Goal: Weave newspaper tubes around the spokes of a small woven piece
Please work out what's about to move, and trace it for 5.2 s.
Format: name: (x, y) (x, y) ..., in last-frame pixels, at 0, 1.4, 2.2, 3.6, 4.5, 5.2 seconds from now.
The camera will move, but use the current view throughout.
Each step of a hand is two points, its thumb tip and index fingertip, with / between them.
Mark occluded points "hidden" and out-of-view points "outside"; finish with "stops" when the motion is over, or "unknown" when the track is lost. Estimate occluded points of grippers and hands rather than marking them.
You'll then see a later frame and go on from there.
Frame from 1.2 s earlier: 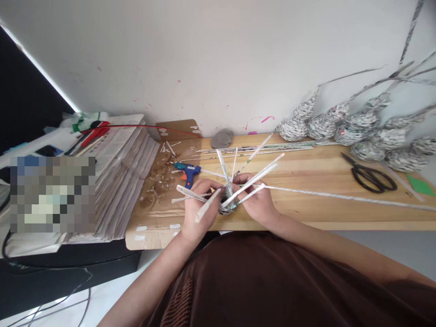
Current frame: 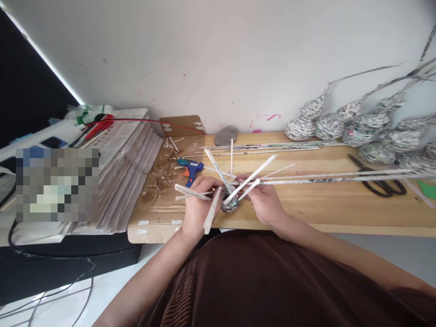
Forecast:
right hand: (238, 180)/(238, 182) (232, 191)/(232, 193) (234, 189)/(234, 191) (229, 192)/(223, 190) (232, 193)/(228, 193) (230, 193)/(230, 193)

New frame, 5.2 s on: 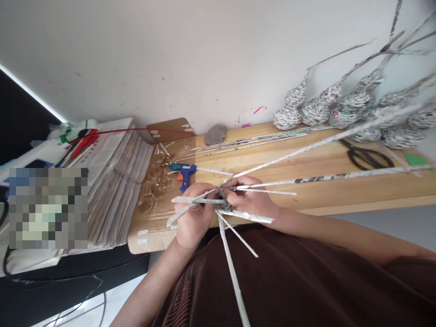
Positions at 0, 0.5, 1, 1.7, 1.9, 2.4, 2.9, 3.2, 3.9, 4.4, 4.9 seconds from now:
left hand: (215, 190)/(216, 192) (214, 190)/(218, 193) (219, 192)/(219, 189) (216, 190)/(214, 191) (215, 190)/(214, 191) (217, 190)/(217, 190) (220, 192)/(220, 191) (219, 193)/(221, 189) (219, 191)/(222, 188) (225, 190)/(223, 190) (223, 194)/(228, 193)
right hand: (223, 191)/(223, 191) (220, 190)/(219, 184) (223, 188)/(224, 190) (225, 193)/(226, 192) (228, 195)/(225, 193) (223, 194)/(223, 191) (228, 185)/(227, 183) (229, 185)/(231, 182) (229, 191)/(233, 195) stops

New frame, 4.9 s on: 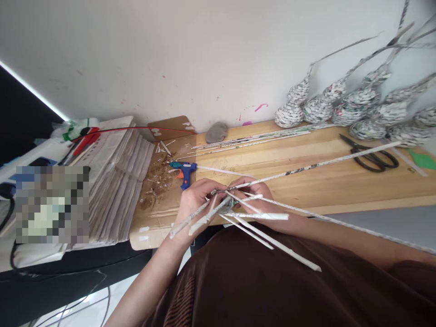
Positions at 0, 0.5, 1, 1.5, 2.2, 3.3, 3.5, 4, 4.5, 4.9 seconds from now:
small woven newspaper piece with spokes: (228, 199) (223, 193) (217, 193) (221, 191) (229, 189) (230, 193) (230, 193) (232, 192) (234, 195) (234, 196)
left hand: (223, 193)/(228, 192) (213, 188)/(218, 187) (210, 186)/(211, 184) (212, 177)/(211, 174) (218, 175)/(217, 173) (218, 184)/(222, 185) (219, 185)/(222, 185) (221, 185)/(224, 187) (221, 188)/(226, 190) (224, 188)/(228, 189)
right hand: (229, 190)/(231, 192) (226, 187)/(226, 183) (219, 191)/(217, 184) (221, 159)/(219, 169) (228, 190)/(225, 176) (235, 194)/(235, 192) (237, 180)/(237, 187) (235, 183)/(231, 183) (230, 177)/(236, 170) (234, 175)/(238, 174)

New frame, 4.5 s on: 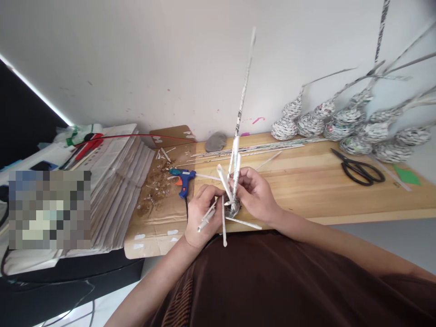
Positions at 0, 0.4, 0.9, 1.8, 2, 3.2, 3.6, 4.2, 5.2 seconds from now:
right hand: (227, 186)/(234, 179) (232, 185)/(235, 184) (233, 195)/(238, 201) (233, 200)/(234, 202) (233, 199)/(235, 198) (236, 202)/(227, 205) (237, 198)/(235, 198) (237, 195)/(239, 194) (226, 196)/(225, 197)

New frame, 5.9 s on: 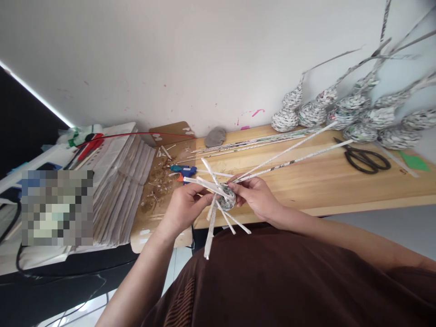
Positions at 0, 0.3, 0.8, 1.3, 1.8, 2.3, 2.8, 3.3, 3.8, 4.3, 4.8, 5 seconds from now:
left hand: (217, 196)/(219, 194) (220, 193)/(224, 188) (218, 191)/(220, 191) (221, 195)/(224, 190) (217, 192)/(220, 191) (216, 192)/(219, 192) (218, 192)/(220, 192) (221, 189)/(224, 189) (220, 192)/(224, 190) (220, 192)/(221, 193) (220, 194)/(224, 189) (222, 194)/(226, 188)
right hand: (226, 184)/(227, 187) (223, 187)/(224, 189) (226, 189)/(227, 190) (228, 192)/(226, 190) (227, 192)/(225, 191) (228, 183)/(233, 181) (227, 186)/(227, 185) (229, 187)/(229, 186) (228, 190)/(229, 188) (230, 196)/(226, 187) stops

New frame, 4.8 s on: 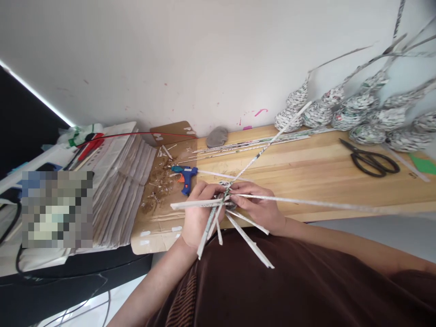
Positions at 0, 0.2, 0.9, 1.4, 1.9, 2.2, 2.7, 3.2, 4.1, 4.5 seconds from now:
right hand: (232, 198)/(231, 195) (233, 197)/(232, 195) (231, 193)/(229, 189) (230, 194)/(227, 191) (232, 192)/(229, 191) (232, 188)/(231, 188) (235, 191)/(235, 192) (226, 180)/(229, 181) (235, 190)/(229, 187) (230, 184)/(228, 182)

